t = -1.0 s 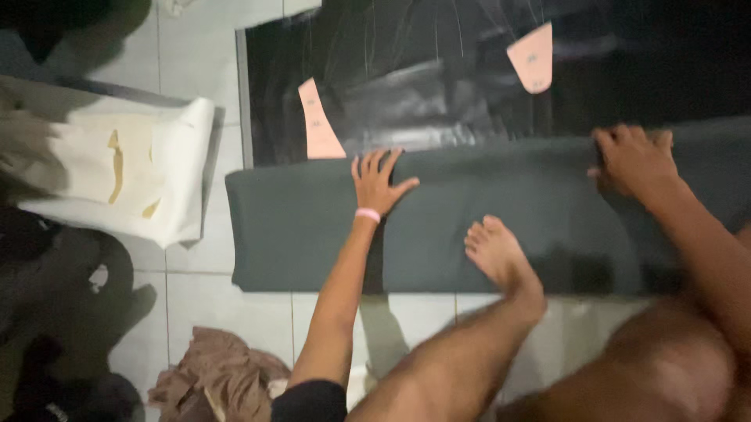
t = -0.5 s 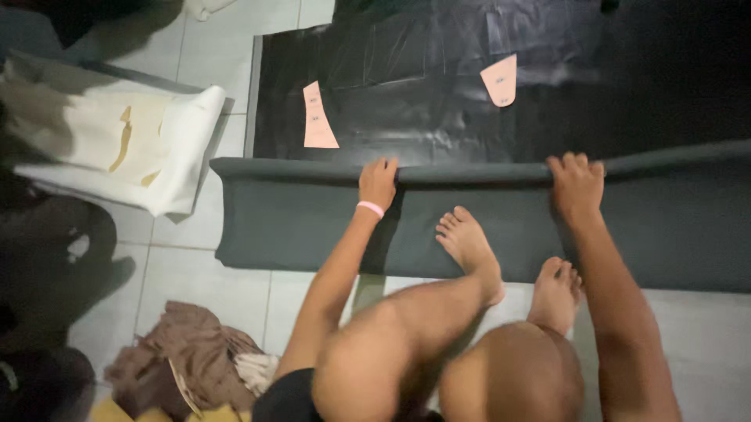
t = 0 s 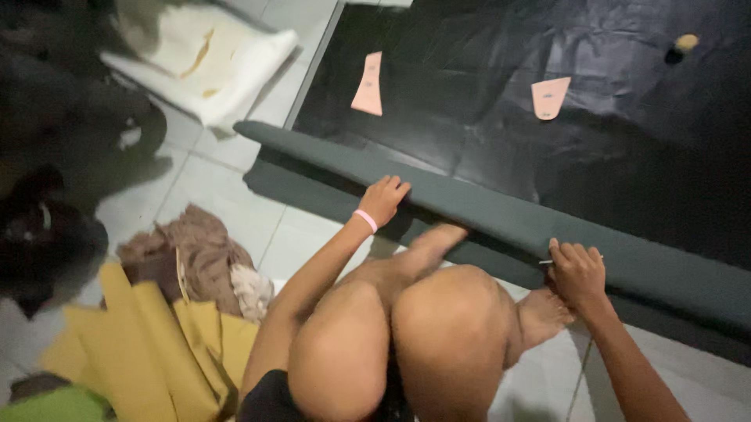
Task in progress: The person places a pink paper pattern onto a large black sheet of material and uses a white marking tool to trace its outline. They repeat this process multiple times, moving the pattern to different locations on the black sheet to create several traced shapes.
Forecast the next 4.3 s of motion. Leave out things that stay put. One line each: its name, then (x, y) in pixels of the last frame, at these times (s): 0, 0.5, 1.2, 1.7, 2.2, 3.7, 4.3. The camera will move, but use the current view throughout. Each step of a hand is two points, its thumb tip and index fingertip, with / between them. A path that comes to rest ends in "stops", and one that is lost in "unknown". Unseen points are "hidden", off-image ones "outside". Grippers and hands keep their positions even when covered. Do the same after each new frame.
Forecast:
large black sheet with grey backing: (516, 152) (516, 155) (528, 200) stops
long flared pink paper pattern: (368, 87) (368, 87) (368, 87) (373, 88) (373, 85) (364, 85) (339, 89)
thin white marking tool: (570, 259) (547, 284) (517, 263) (497, 249) (493, 244) (485, 134) hidden
left hand: (395, 198)/(406, 187) (359, 243)/(366, 226) (370, 145)/(371, 121) (382, 142)/(382, 118) (382, 136)/(382, 115) (358, 131)/(367, 112) (328, 122)/(330, 94)
right hand: (553, 260)/(551, 241) (542, 300)/(551, 284) (485, 266)/(494, 252) (488, 250)/(503, 240) (486, 243)/(498, 236) (479, 137)/(486, 132) (353, 140)/(365, 121)

